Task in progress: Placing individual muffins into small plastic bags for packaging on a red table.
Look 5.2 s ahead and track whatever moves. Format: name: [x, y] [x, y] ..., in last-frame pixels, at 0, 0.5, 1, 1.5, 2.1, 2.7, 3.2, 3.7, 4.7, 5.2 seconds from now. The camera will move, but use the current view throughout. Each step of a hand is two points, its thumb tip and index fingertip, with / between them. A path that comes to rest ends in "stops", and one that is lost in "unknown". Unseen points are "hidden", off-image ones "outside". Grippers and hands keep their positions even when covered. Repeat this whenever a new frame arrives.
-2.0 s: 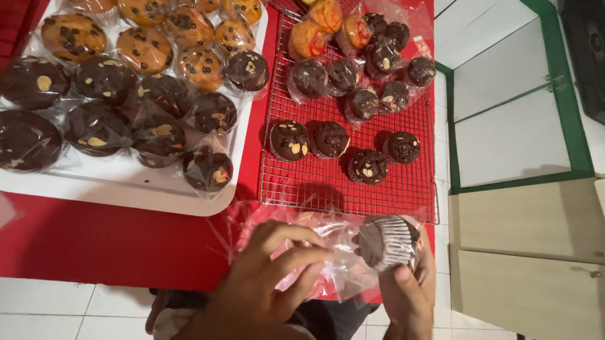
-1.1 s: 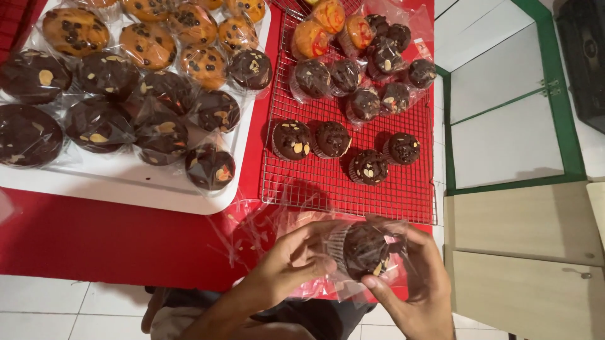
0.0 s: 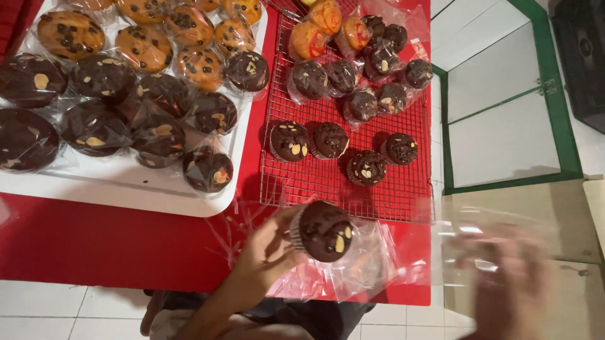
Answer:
chocolate almond muffin: [322, 231] [325, 226] [360, 237] [407, 236] [414, 184] [402, 182] stops
clear plastic bag: [468, 251] [348, 259] [356, 254] [356, 254] [356, 254] hidden hidden hidden hidden hidden
left hand: [309, 257]/[312, 213] [316, 257]/[313, 205] [355, 265]/[345, 209] [362, 270]/[348, 209] [348, 271]/[356, 243] [340, 265]/[354, 241] [295, 242]/[283, 212] [287, 244]/[277, 220] [326, 271]/[338, 245] [327, 277]/[333, 242]
right hand: [471, 249]/[476, 228] [341, 242]/[360, 205] [342, 278]/[374, 211] [386, 253]/[413, 217] [396, 191]/[421, 179] [363, 250]/[370, 229] [350, 251]/[352, 249] [338, 253]/[342, 236] stops

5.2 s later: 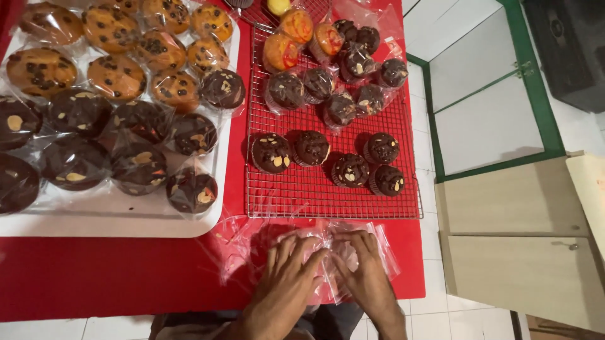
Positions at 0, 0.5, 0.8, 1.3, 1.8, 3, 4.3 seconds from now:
chocolate almond muffin: [370, 99] [370, 99] [371, 100] [427, 101] [376, 251] [364, 275] [382, 289]
clear plastic bag: [371, 101] [371, 101] [371, 101] [425, 101] [368, 254] [350, 270] [372, 284]
left hand: [322, 282]/[324, 248] [331, 287]/[337, 266] [327, 290]/[333, 270] [314, 267]/[318, 249] [349, 270]/[355, 246] [312, 247]/[310, 259] [341, 265]/[347, 256]
right hand: [329, 257]/[333, 238] [389, 151]/[407, 124] [368, 120]/[371, 77] [408, 113]/[428, 96] [363, 273]/[363, 221] [350, 302]/[373, 255] [370, 314]/[387, 279]

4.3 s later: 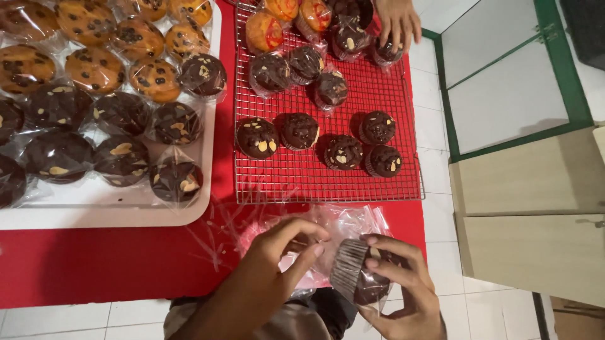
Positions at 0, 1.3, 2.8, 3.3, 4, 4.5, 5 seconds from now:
chocolate almond muffin: [362, 271] [346, 275] [348, 249] [349, 252] [313, 232] [315, 227] [339, 231]
clear plastic bag: [352, 266] [346, 276] [351, 258] [348, 263] [467, 246] [336, 265] [335, 251]
left hand: [320, 249]/[329, 239] [316, 274]/[337, 243] [324, 265]/[330, 222] [330, 270]/[337, 226] [298, 250]/[304, 210] [304, 253]/[304, 208] [327, 255]/[326, 208]
right hand: [354, 297]/[368, 261] [354, 321]/[356, 235] [395, 229]/[397, 251] [397, 229]/[396, 253] [549, 221]/[514, 237] [359, 236]/[349, 223] [325, 277]/[360, 191]

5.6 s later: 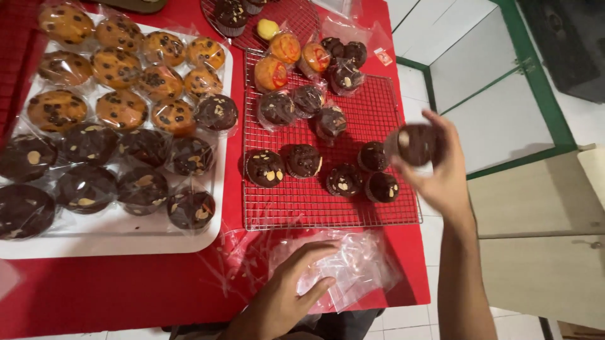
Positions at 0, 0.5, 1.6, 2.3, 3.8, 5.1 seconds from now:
chocolate almond muffin: [414, 144] [366, 115] [358, 123] stops
chocolate almond muffin: [331, 122] [331, 122] [332, 118] [375, 210] [339, 260] [330, 280]
clear plastic bag: [329, 126] [329, 126] [330, 120] [372, 211] [322, 265] [336, 279]
left hand: [333, 282]/[339, 248] [330, 284]/[341, 260] [314, 281]/[324, 263] [350, 253]/[333, 235] [277, 269]/[269, 260] [304, 274]/[322, 251]
right hand: [391, 162]/[423, 113] [358, 129]/[375, 94] [325, 134]/[338, 96] [352, 224]/[371, 180] [337, 290]/[341, 228] [323, 319]/[320, 257]

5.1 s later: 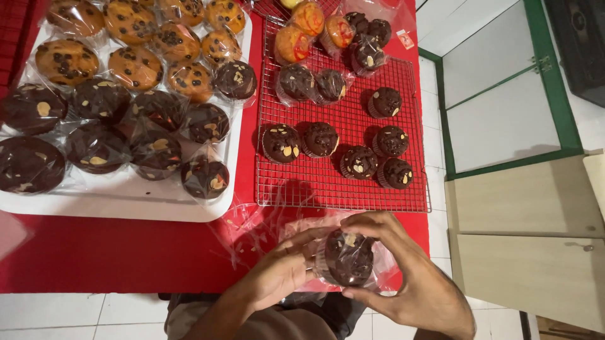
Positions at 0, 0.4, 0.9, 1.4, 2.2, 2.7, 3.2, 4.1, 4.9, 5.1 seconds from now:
chocolate almond muffin: [346, 257] [344, 258] [346, 257] [343, 260] [335, 259] [325, 250] [269, 227] [347, 238] [435, 113] [423, 107]
clear plastic bag: [352, 257] [354, 259] [357, 258] [361, 260] [369, 261] [388, 259] [341, 245] [366, 243] stops
left hand: [316, 251]/[336, 229] [308, 245]/[336, 232] [316, 253]/[341, 232] [313, 248]/[344, 242] [309, 242]/[334, 235] [294, 238]/[322, 231] [235, 225]/[260, 203] [311, 238]/[329, 214] [317, 260]/[332, 245] [319, 259]/[332, 245]
right hand: [339, 294]/[340, 233] [340, 291]/[341, 239] [347, 289]/[349, 241] [351, 291]/[354, 239] [357, 291]/[361, 243] [391, 285]/[398, 246] [329, 247]/[348, 208] [330, 277]/[364, 195] [413, 118]/[448, 95] [406, 113]/[438, 90]

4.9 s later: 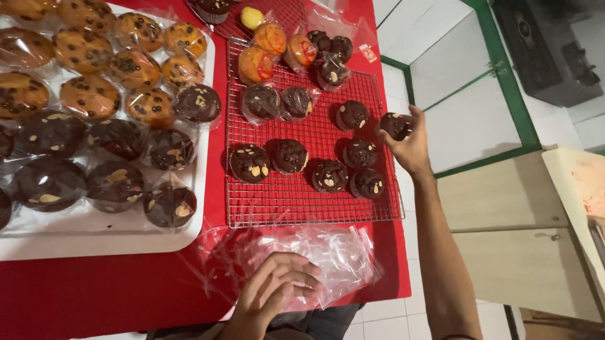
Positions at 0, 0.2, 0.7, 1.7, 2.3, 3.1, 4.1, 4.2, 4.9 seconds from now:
chocolate almond muffin: [396, 127] [386, 120] [377, 127] stops
chocolate muffin in plastic bag: [296, 102] [296, 102] [296, 102] [343, 97] [321, 261] [336, 279] [353, 304] [354, 299] [335, 300]
left hand: [289, 284]/[305, 265] [291, 283]/[306, 265] [293, 280]/[307, 264] [271, 278]/[282, 267] [300, 280]/[290, 259] [274, 266]/[282, 273] [299, 272]/[304, 273] [304, 286]/[316, 288] [302, 298]/[328, 290]
right hand: [380, 131]/[410, 107] [373, 126]/[401, 102] [385, 127]/[412, 99] [320, 113]/[336, 100] [312, 292]/[322, 228] [328, 310]/[348, 259] [344, 334]/[367, 287] [342, 333]/[365, 277] [355, 334]/[330, 278]

